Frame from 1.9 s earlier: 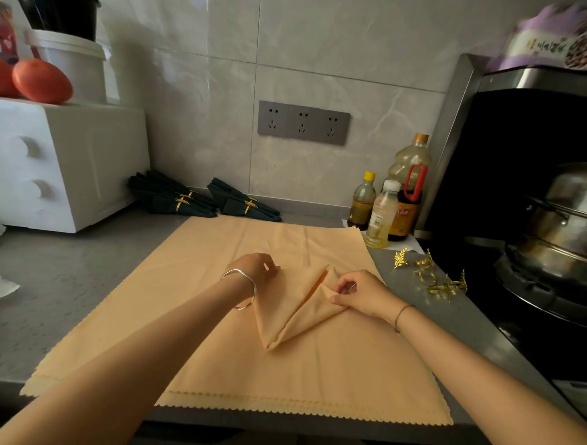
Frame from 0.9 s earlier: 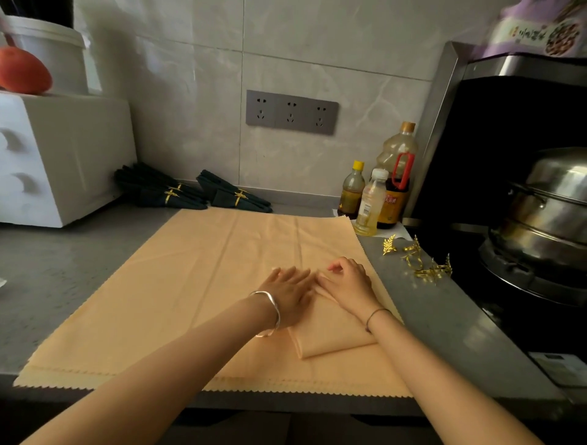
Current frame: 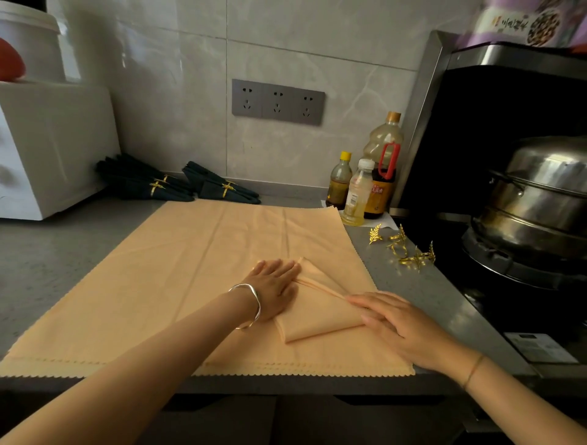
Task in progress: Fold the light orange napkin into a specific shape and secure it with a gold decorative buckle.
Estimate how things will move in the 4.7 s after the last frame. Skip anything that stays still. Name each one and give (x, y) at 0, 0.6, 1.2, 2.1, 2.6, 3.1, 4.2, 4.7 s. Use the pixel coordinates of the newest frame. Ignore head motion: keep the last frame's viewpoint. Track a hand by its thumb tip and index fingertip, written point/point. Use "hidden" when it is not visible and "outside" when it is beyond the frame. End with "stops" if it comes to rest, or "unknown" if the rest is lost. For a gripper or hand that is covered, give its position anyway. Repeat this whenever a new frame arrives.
light orange napkin: (316, 305) (309, 299) (311, 290) (301, 290) (312, 261) (304, 299) (297, 294) (302, 289)
left hand: (295, 282)/(300, 259) (292, 343)/(294, 305) (293, 283)/(290, 253) (288, 281)/(303, 265) (283, 246)/(286, 208) (288, 321)/(299, 276) (275, 299)/(277, 292) (290, 265)/(257, 267)
right hand: (360, 318)/(341, 297) (345, 333)/(343, 312) (336, 303)/(345, 297) (322, 296)/(303, 266) (320, 264)/(311, 264) (305, 295)/(303, 302) (321, 316)/(314, 304) (321, 298)/(332, 295)

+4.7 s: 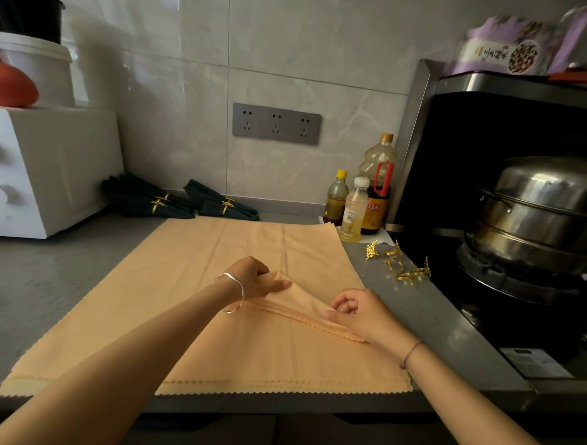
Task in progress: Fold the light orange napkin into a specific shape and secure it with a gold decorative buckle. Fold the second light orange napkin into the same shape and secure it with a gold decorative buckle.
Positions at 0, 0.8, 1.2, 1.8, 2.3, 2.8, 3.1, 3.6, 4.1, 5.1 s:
light orange napkin: (301, 306) (312, 305) (331, 297) (322, 277) (323, 287) (322, 288) (321, 288) (317, 287) (299, 261) (271, 205)
gold leaf napkin buckle: (407, 276) (407, 276) (407, 276) (409, 275) (352, 290) (339, 292) (331, 287) (326, 286) (320, 263) (284, 205)
left hand: (289, 282)/(256, 284) (315, 326)/(321, 287) (329, 296)/(336, 280) (328, 271)/(325, 260) (327, 281)/(324, 272) (347, 304)/(345, 271) (337, 292)/(334, 271) (317, 298)/(321, 260) (263, 235)/(262, 221) (243, 234)/(236, 221)
right hand: (319, 314)/(330, 311) (324, 301)/(333, 306) (390, 281)/(400, 278) (388, 278)/(399, 268) (339, 303)/(341, 275) (343, 301)/(345, 289) (344, 297)/(346, 290) (345, 302)/(345, 286) (306, 277)/(307, 256) (277, 210)/(282, 202)

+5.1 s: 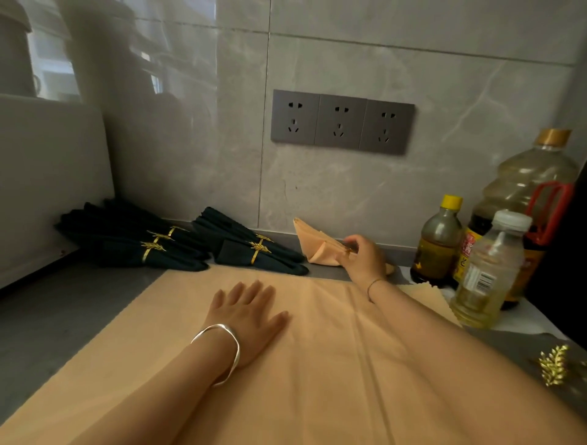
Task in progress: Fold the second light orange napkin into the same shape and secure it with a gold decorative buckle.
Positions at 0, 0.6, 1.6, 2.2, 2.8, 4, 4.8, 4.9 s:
light orange napkin: (326, 248) (335, 255) stops
light orange napkin: (293, 358) (293, 358) outside outside outside outside outside outside
left hand: (284, 309)/(273, 278) (300, 343)/(283, 305) unknown
right hand: (335, 256)/(343, 243) (322, 330)/(324, 301) unknown

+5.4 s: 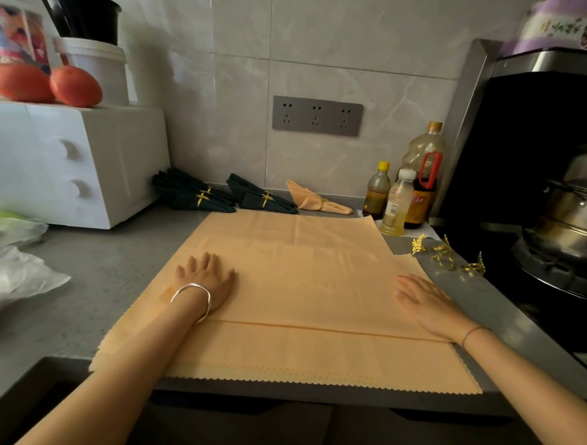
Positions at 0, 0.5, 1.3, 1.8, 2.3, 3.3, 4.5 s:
light orange napkin: (312, 291) (294, 289) (298, 287) (311, 288) (315, 288) (316, 294) (319, 290)
left hand: (232, 268)/(214, 253) (232, 267)/(202, 251) (196, 233)/(190, 225) (249, 292)/(244, 269) (246, 279)/(247, 262) (246, 284)/(249, 262) (313, 288)/(304, 263)
right hand: (396, 290)/(394, 275) (302, 239)/(310, 241) (256, 249)/(250, 249) (303, 304)/(292, 300) (307, 312)/(297, 313) (281, 264)/(284, 248) (382, 256)/(390, 253)

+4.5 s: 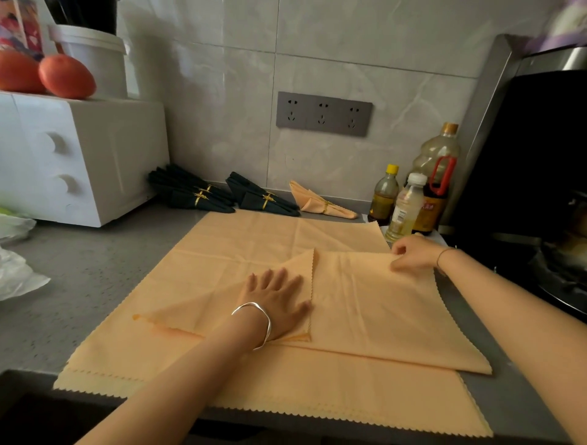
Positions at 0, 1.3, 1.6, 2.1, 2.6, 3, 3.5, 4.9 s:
light orange napkin: (316, 301) (316, 306) (315, 304) (315, 310) (317, 310) (316, 310) (309, 308) (297, 299)
left hand: (309, 300)/(301, 271) (315, 303)/(318, 277) (315, 302)/(318, 277) (314, 303)/(319, 277) (321, 337)/(320, 301) (317, 375)/(331, 328) (318, 383)/(326, 336) (330, 391)/(332, 326)
right hand: (386, 266)/(395, 263) (337, 275)/(330, 265) (337, 298)/(330, 276) (429, 362)/(412, 322) (373, 367)/(347, 330) (369, 364)/(348, 329) (428, 318)/(419, 317) (338, 249)/(334, 244)

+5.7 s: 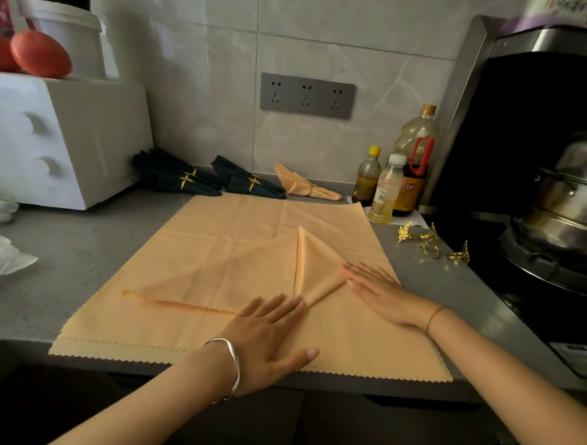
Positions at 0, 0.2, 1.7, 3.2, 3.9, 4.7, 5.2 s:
light orange napkin: (284, 275) (284, 276) (293, 303) (320, 285) (322, 282) stops
left hand: (314, 355)/(312, 294) (295, 331)/(304, 283) (234, 308)/(247, 304) (288, 250)/(281, 234) (309, 287)/(301, 260) (309, 287)/(314, 263) (308, 286)/(316, 264)
right hand: (348, 282)/(339, 261) (331, 297)/(322, 269) (341, 332)/(332, 325) (350, 259)/(354, 253) (336, 251)/(327, 247) (345, 258)/(335, 245) (366, 298)/(351, 286)

